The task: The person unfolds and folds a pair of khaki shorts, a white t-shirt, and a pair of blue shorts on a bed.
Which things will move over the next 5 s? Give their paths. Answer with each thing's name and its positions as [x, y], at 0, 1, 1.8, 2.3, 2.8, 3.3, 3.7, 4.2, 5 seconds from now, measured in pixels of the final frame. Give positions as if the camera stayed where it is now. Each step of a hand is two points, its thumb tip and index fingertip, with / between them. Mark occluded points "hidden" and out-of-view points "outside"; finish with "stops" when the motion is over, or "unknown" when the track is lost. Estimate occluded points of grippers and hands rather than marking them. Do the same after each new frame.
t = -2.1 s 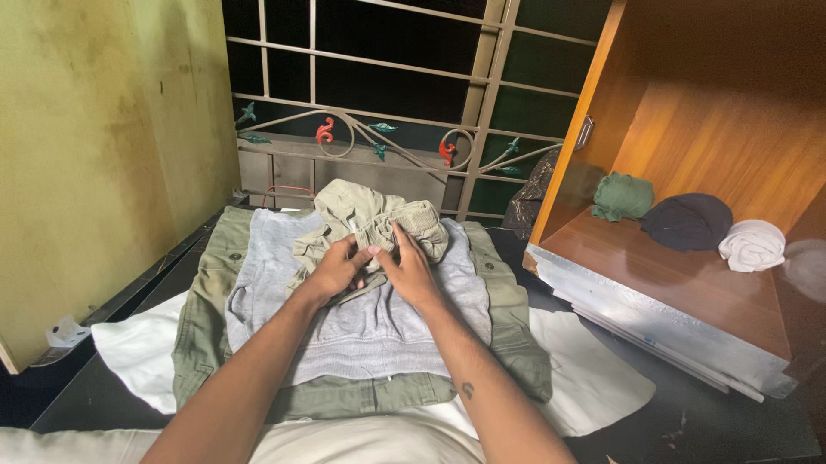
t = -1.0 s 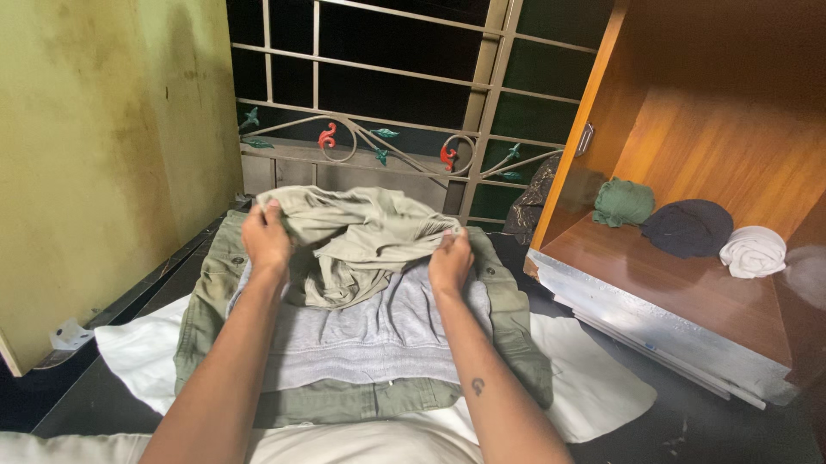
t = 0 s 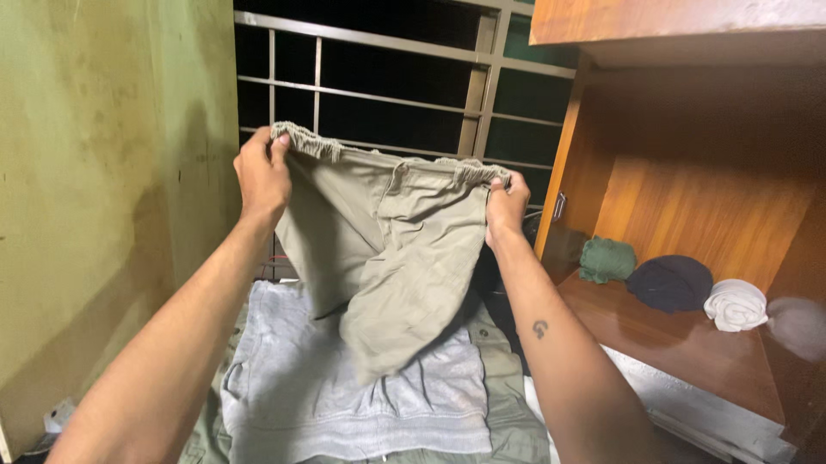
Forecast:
khaki shorts: [385, 245] [357, 286] [360, 322] [357, 320] [356, 316] [353, 307] [357, 314] [356, 320] [345, 295]
left hand: [282, 133]/[282, 138] [279, 205]/[276, 205] [284, 293]/[280, 283] [268, 275]/[276, 271] [264, 282]/[257, 264] [265, 276]/[262, 265] [295, 299]/[269, 282] [314, 304]/[301, 271] [300, 254]/[303, 225]
right hand: [496, 179]/[494, 171] [468, 245]/[470, 241] [451, 309]/[461, 293] [455, 296]/[454, 288] [454, 294]/[461, 278] [447, 297]/[452, 281] [442, 298]/[455, 301] [420, 302]/[434, 276] [430, 263]/[437, 242]

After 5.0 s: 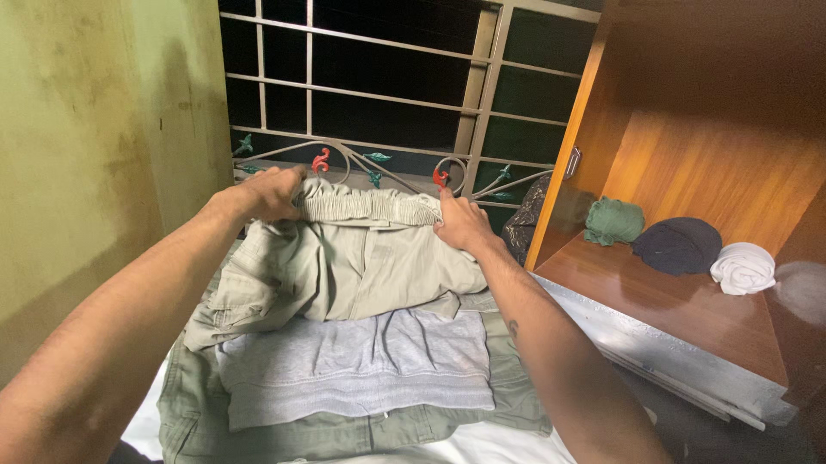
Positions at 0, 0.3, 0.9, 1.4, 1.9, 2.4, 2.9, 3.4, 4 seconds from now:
khaki shorts: [348, 260] [352, 257] [352, 283] [357, 260] [368, 204] [374, 181] [362, 232] [359, 269] [357, 283]
left hand: [299, 216]/[302, 184] [296, 208]/[322, 191] [309, 277]/[306, 262] [294, 249]/[287, 221] [293, 156]/[294, 142] [293, 103]/[296, 77] [296, 223]/[305, 192] [286, 291]/[303, 266] [328, 275]/[336, 268]
right hand: [438, 227]/[446, 205] [449, 224]/[439, 208] [427, 279]/[427, 270] [436, 267]/[440, 241] [455, 188]/[441, 172] [466, 132]/[457, 109] [437, 242]/[424, 217] [434, 297]/[428, 281] [426, 287]/[429, 274]

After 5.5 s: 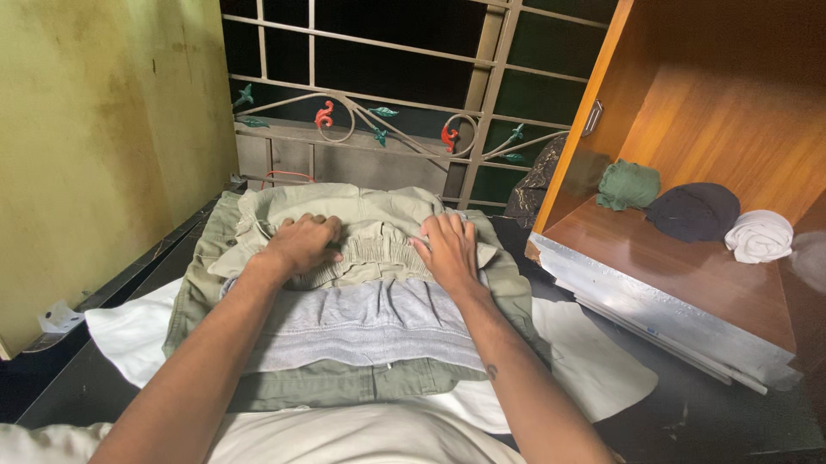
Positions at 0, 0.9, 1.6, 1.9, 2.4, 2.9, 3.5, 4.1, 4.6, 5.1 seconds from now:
khaki shorts: [361, 235] [359, 231] [360, 226] [361, 224] [354, 225] [353, 236] [357, 282] stops
left hand: [339, 257]/[332, 235] [335, 272]/[333, 258] [337, 231]/[323, 225] [320, 250]/[314, 219] [269, 223]/[290, 196] [268, 254]/[285, 228] [357, 181]/[330, 131] [281, 207]/[281, 218] [201, 222]/[249, 226] [185, 223]/[235, 230]
right hand: [410, 243]/[425, 234] [397, 261]/[410, 242] [405, 270]/[414, 240] [432, 252]/[423, 228] [426, 234]/[436, 213] [458, 252]/[463, 248] [422, 189]/[432, 198] [457, 213]/[437, 218] unknown

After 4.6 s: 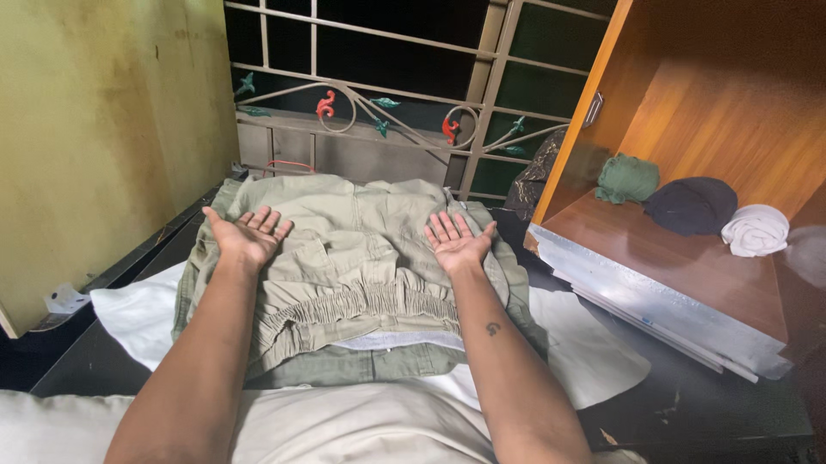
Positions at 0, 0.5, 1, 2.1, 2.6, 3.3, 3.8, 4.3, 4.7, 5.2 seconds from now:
khaki shorts: [355, 264] [355, 264] [353, 265] [351, 263] [326, 265] [347, 264] stops
rolled white t-shirt: [755, 231] [755, 231] [755, 231] [755, 231] [755, 231] [755, 231] [755, 231] [758, 222] [735, 228] [675, 223]
left hand: [203, 208]/[250, 213] [187, 209]/[236, 217] [358, 218]/[345, 190] [382, 260]/[373, 240] [451, 238]/[471, 212] [584, 259]/[610, 233] [599, 276]/[619, 242] [601, 283]/[622, 242] [603, 279]/[619, 240] [585, 233]/[583, 213]

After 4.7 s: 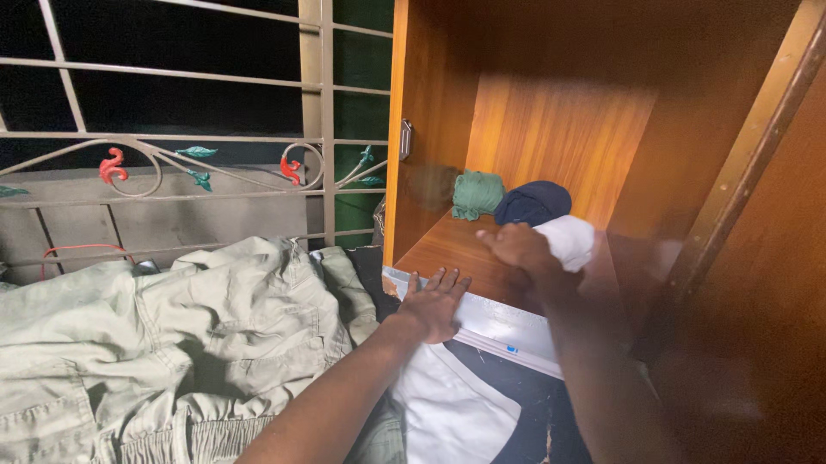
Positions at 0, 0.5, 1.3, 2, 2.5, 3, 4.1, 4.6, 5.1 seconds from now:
rolled white t-shirt: [568, 241] [503, 256] [403, 256] [110, 285] [5, 402] [44, 404] [27, 401] outside [47, 400]
left hand: [456, 327]/[466, 276] [428, 276]/[424, 252] [375, 219]/[403, 229] [106, 228]/[154, 236] [43, 331]/[57, 321] [56, 330]/[87, 335] [30, 327]/[58, 342] outside [58, 325]/[111, 318]
right hand: [479, 234]/[500, 249] [431, 229]/[447, 225] [401, 218]/[403, 223] [167, 218]/[149, 232] [100, 320]/[73, 340] [103, 328]/[83, 348] [103, 325]/[87, 334] [65, 353]/[141, 283] [82, 345]/[149, 295]

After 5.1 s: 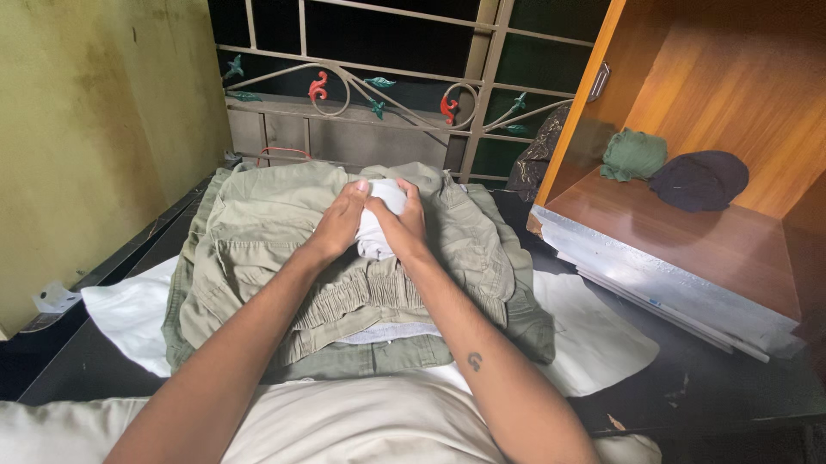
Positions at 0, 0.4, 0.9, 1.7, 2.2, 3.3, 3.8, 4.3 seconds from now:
rolled white t-shirt: [378, 219] [367, 202] [366, 198] [364, 199] [365, 208] [368, 204] [388, 210] [398, 207]
left hand: [361, 183]/[372, 189] [333, 170]/[356, 179] [331, 165]/[344, 175] [334, 173]/[314, 172] [338, 207]/[322, 193] [340, 168]/[348, 168] [378, 196]/[369, 176] [358, 225]/[357, 200]
right hand: [370, 199]/[395, 179] [397, 179]/[387, 177] [388, 174]/[360, 186] [378, 190]/[398, 184] [365, 205]/[404, 185] [378, 170]/[351, 181] [399, 184]/[377, 196] [430, 183]/[404, 196]

